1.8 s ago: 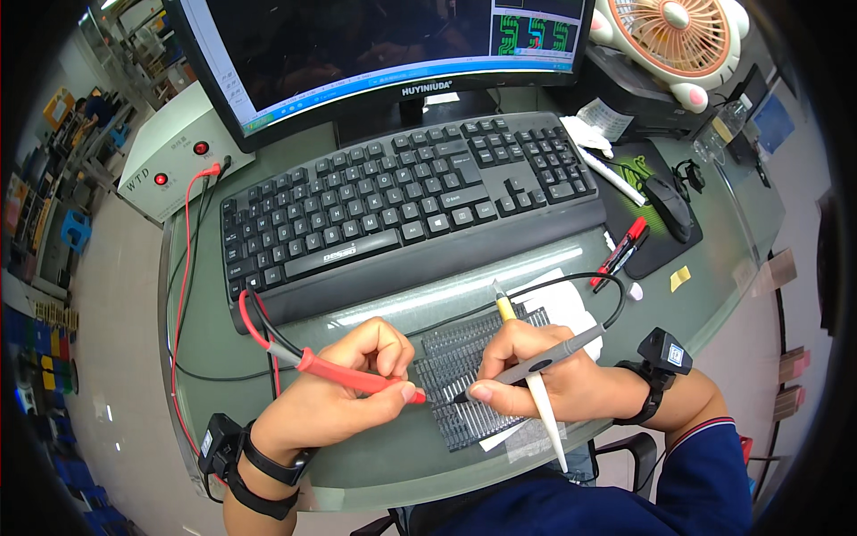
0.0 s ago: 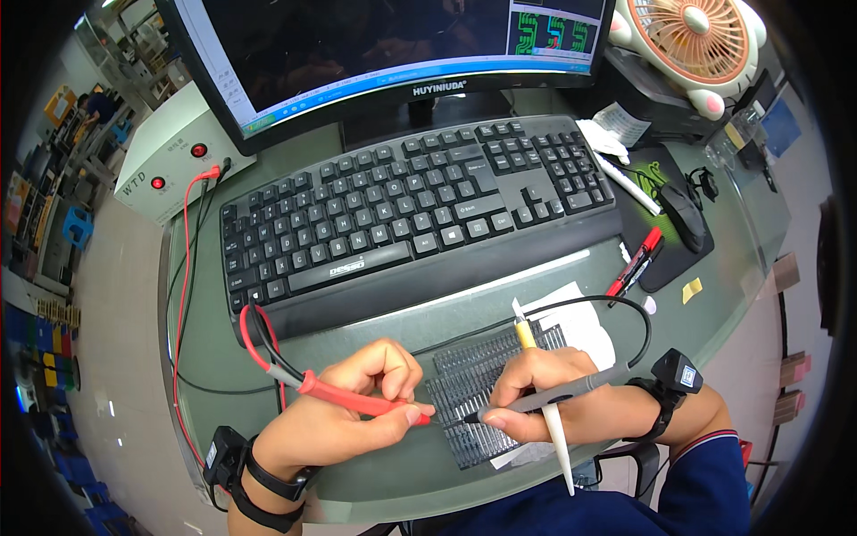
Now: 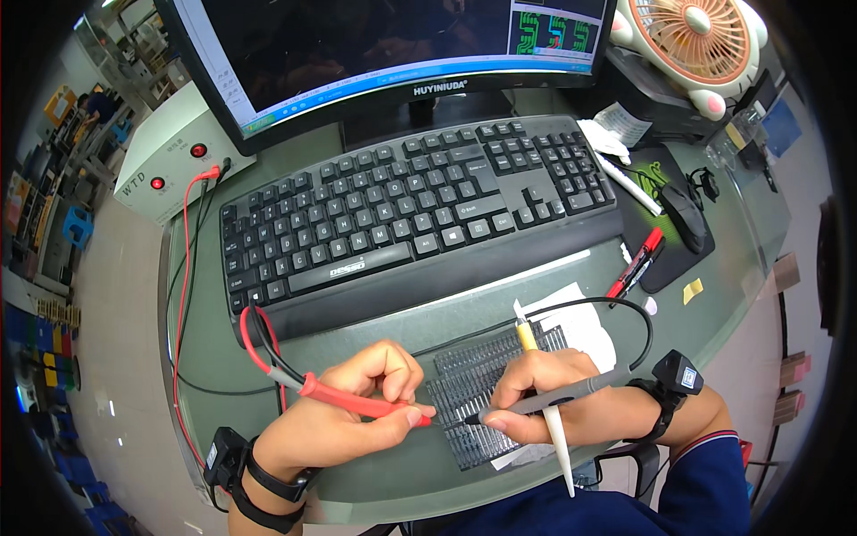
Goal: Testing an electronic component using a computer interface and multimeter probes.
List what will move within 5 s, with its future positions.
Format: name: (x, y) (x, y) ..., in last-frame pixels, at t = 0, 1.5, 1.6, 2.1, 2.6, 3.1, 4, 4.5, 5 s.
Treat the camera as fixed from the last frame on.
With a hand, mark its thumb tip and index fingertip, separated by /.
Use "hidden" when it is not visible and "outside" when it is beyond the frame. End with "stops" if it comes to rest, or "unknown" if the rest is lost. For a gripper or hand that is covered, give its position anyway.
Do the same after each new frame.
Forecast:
gray multimeter probe: (549, 398) (539, 400) (540, 399) (541, 401) (543, 407) (528, 406) (521, 393) (524, 398) (535, 393)
white and yellow craft knife: (549, 406) (545, 411) (544, 410) (542, 412) (540, 417) (528, 416) (520, 409) (523, 414) (533, 409)
right hand: (488, 428)/(509, 402) (486, 436)/(502, 404) (484, 437)/(500, 405) (483, 436)/(501, 405) (481, 441)/(503, 412) (475, 438)/(492, 411) (471, 428)/(483, 404) (475, 434)/(486, 409) (476, 429)/(495, 399)

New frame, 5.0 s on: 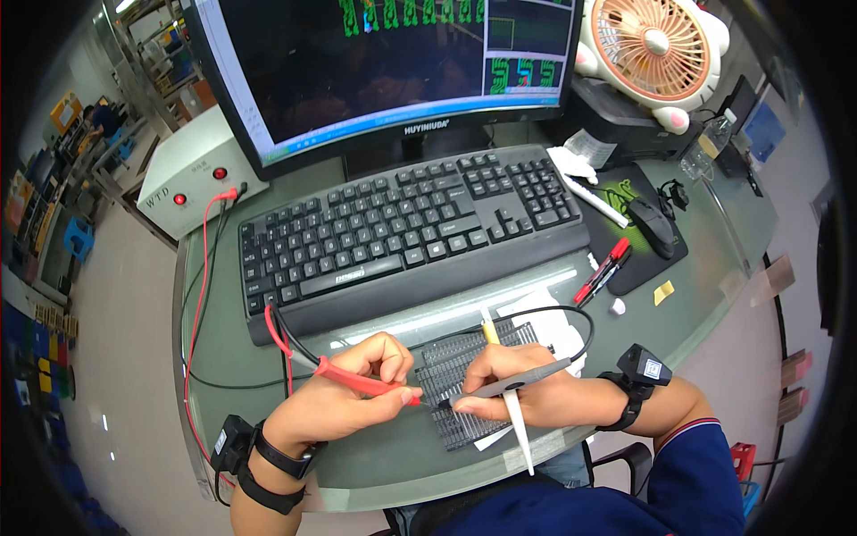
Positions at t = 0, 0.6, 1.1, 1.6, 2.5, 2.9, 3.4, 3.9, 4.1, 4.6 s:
red multimeter probe: (367, 383) (370, 393) (368, 390) (373, 390) (373, 393) (367, 384) (362, 383) (339, 360) (334, 355) (379, 347)
gray multimeter probe: (512, 383) (529, 389) (526, 386) (520, 388) (509, 391) (505, 379) (475, 355) (326, 301) (339, 304) (396, 315)
white and yellow craft knife: (510, 398) (527, 399) (528, 397) (522, 399) (512, 402) (509, 395) (494, 375) (572, 210) (514, 193) (601, 208)
left hand: (410, 397)/(384, 381) (418, 404)/(383, 388) (420, 403)/(383, 385) (419, 404)/(384, 390) (412, 407)/(390, 393) (408, 397)/(384, 385) (412, 399)/(421, 346) (362, 340)/(358, 354) (362, 342)/(375, 348) (418, 366)/(406, 370)

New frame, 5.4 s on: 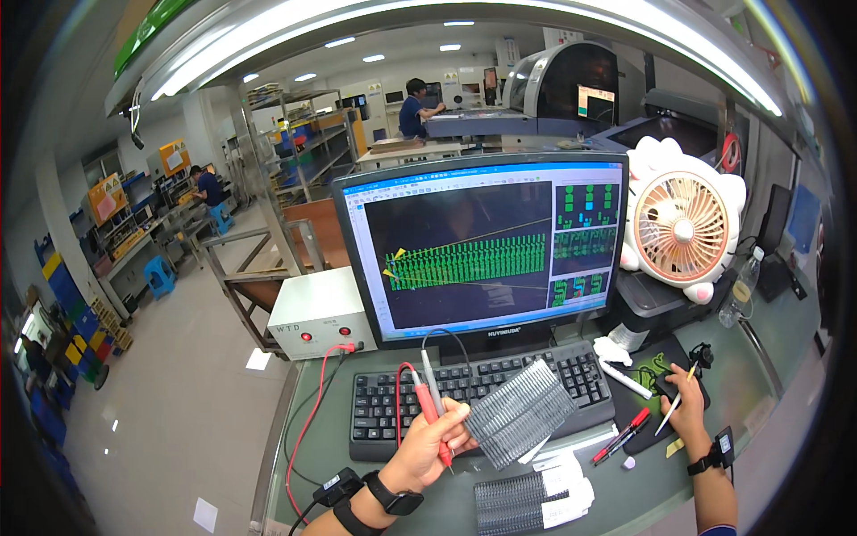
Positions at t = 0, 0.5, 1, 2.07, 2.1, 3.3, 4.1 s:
white and yellow craft knife: (676, 399) (678, 400) (680, 401) (697, 389) (695, 386) (583, 387) (583, 388)
dark flexible circuit panel: (520, 414) (515, 413) (515, 414) (515, 408) (515, 407) (518, 388) (514, 390)
right hand: (666, 402)/(671, 382) (666, 404)/(672, 386) (669, 404)/(675, 384) (678, 388)/(684, 365) (671, 385)/(675, 364) (556, 424)/(558, 375) (554, 422)/(561, 373)

